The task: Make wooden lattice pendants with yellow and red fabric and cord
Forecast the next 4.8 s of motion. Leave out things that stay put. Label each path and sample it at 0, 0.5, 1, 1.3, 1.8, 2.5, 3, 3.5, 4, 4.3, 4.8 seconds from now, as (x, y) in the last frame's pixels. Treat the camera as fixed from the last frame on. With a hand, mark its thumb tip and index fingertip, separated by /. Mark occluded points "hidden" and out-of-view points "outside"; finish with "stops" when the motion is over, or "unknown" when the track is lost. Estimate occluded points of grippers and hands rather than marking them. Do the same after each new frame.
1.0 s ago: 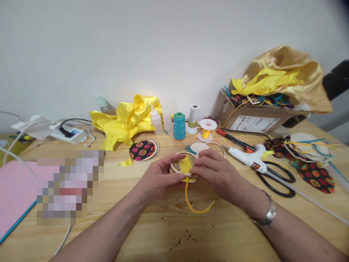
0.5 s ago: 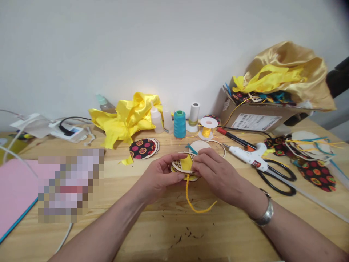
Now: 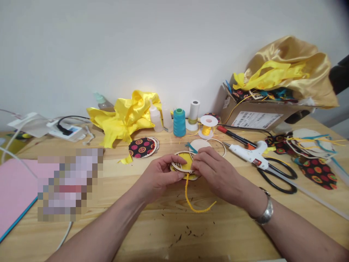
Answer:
wooden lattice pendant with yellow fabric and cord: (183, 162) (183, 160) (176, 153) (176, 152) (174, 150) (174, 148) (178, 151) (179, 152) (179, 152) (179, 151) (179, 155)
yellow fabric-covered disc: (190, 176) (189, 176) (185, 164) (185, 163) (182, 159) (182, 156) (187, 161) (188, 163) (188, 162) (188, 162) (186, 169)
left hand: (187, 175)/(185, 163) (187, 174)/(182, 166) (179, 166)/(173, 158) (177, 164)/(172, 157) (175, 160)/(170, 155) (175, 158)/(170, 153) (178, 162)/(173, 157) (180, 164)/(174, 157) (180, 163)/(175, 157) (180, 162)/(174, 157) (181, 167)/(176, 160)
right hand: (196, 170)/(194, 173) (196, 170)/(191, 171) (215, 173)/(210, 173) (197, 198)/(196, 191) (189, 175)/(184, 169) (186, 165)/(189, 178) (186, 175)/(197, 186) (187, 175)/(199, 185) (185, 170)/(194, 184) (184, 167)/(192, 186) (194, 161)/(187, 163)

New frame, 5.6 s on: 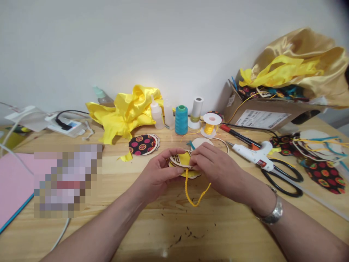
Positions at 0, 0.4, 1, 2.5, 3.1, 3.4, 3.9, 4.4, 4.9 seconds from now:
wooden lattice pendant with yellow fabric and cord: (182, 160) (182, 160) (183, 160) (185, 162) (185, 162) (185, 162) (189, 156) (196, 147) (194, 148)
yellow fabric-covered disc: (188, 173) (188, 173) (188, 174) (190, 177) (191, 176) (191, 177) (186, 167) (182, 165) (179, 162)
left hand: (187, 169)/(185, 153) (187, 171)/(184, 152) (187, 170)/(184, 154) (189, 173)/(185, 156) (189, 172)/(186, 155) (187, 172)/(186, 156) (186, 169)/(181, 144) (184, 167)/(181, 151) (180, 166)/(185, 162)
right hand: (196, 165)/(194, 169) (196, 165)/(194, 170) (193, 167)/(194, 170) (197, 170)/(196, 174) (198, 168)/(195, 173) (198, 168)/(196, 172) (200, 160)/(198, 163) (207, 145)/(205, 152) (208, 143)/(201, 148)

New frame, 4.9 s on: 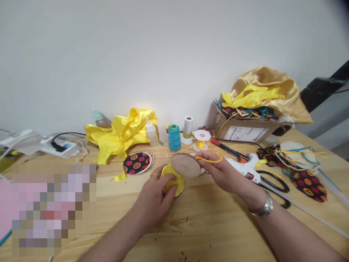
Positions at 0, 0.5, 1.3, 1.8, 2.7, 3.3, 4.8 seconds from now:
wooden lattice pendant with yellow fabric and cord: (186, 165) (183, 172) (173, 183) (173, 183) (173, 184) (175, 178) (177, 180)
left hand: (174, 184)/(179, 180) (174, 180)/(163, 172) (184, 191)/(169, 165) (183, 193)/(170, 162) (180, 195)/(170, 166) (179, 190)/(170, 160) (177, 183)/(180, 181)
right hand: (197, 160)/(192, 166) (194, 167)/(191, 173) (183, 190)/(180, 194) (183, 189)/(181, 195) (187, 193)/(180, 197) (188, 186)/(183, 189) (188, 183)/(185, 183)

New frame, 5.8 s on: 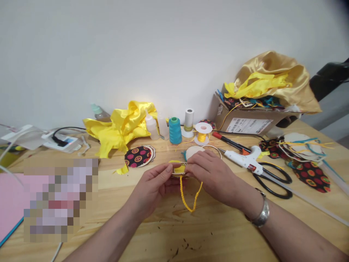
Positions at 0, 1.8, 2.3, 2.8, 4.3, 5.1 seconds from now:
wooden lattice pendant with yellow fabric and cord: (179, 172) (178, 168) (175, 164) (174, 162) (178, 166) (177, 167)
white hot glue gun: (245, 161) (245, 162) (270, 124) (246, 152) (217, 176) (219, 173)
left hand: (174, 167)/(181, 165) (169, 166)/(176, 165) (163, 164)/(172, 163) (163, 160)/(171, 160) (166, 166)/(175, 165) (165, 166)/(175, 166)
right hand: (190, 172)/(187, 174) (251, 155)/(234, 156) (264, 143)/(254, 129) (255, 164)/(227, 164) (220, 192)/(205, 172) (221, 186)/(207, 165)

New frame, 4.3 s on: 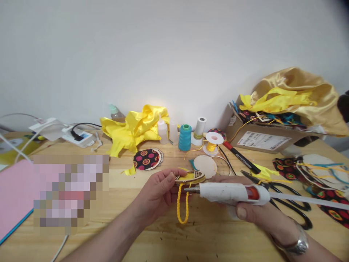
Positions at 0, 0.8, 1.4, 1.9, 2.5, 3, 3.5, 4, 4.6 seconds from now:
wooden lattice pendant with yellow fabric and cord: (189, 176) (188, 177) (187, 174) (182, 165) (180, 167) (181, 169) (184, 171) (186, 173) (186, 174)
white hot glue gun: (232, 194) (233, 190) (241, 185) (237, 170) (219, 176) (210, 170) stops
left hand: (177, 174)/(186, 175) (177, 175)/(186, 175) (177, 173)/(183, 173) (170, 164)/(178, 164) (172, 167)/(178, 164) (173, 167)/(178, 165) (175, 171)/(180, 169) (177, 173)/(182, 171) (180, 175)/(183, 172)
right hand: (235, 212)/(217, 187) (235, 205)/(218, 178) (239, 196)/(225, 175) (224, 179)/(232, 175) (237, 177)/(222, 173) (211, 218)/(193, 201) (209, 203)/(189, 194) (203, 188)/(191, 194) (200, 183)/(192, 186)

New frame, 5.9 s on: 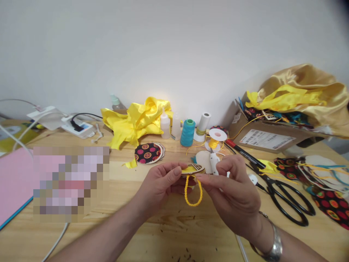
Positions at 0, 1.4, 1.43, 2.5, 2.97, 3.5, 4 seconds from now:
wooden lattice pendant with yellow fabric and cord: (191, 170) (190, 170) (190, 170) (186, 171) stops
left hand: (183, 167)/(189, 167) (184, 171)/(189, 166) (184, 171)/(189, 166) (172, 160)/(196, 167) (175, 167)/(188, 164) (174, 164)/(186, 162) (173, 164)/(186, 162)
right hand: (206, 176)/(197, 179) (203, 176)/(196, 179) (203, 177)/(196, 178) (207, 180)/(198, 182) (201, 185)/(194, 188) (201, 185)/(193, 184) (204, 188)/(194, 191)

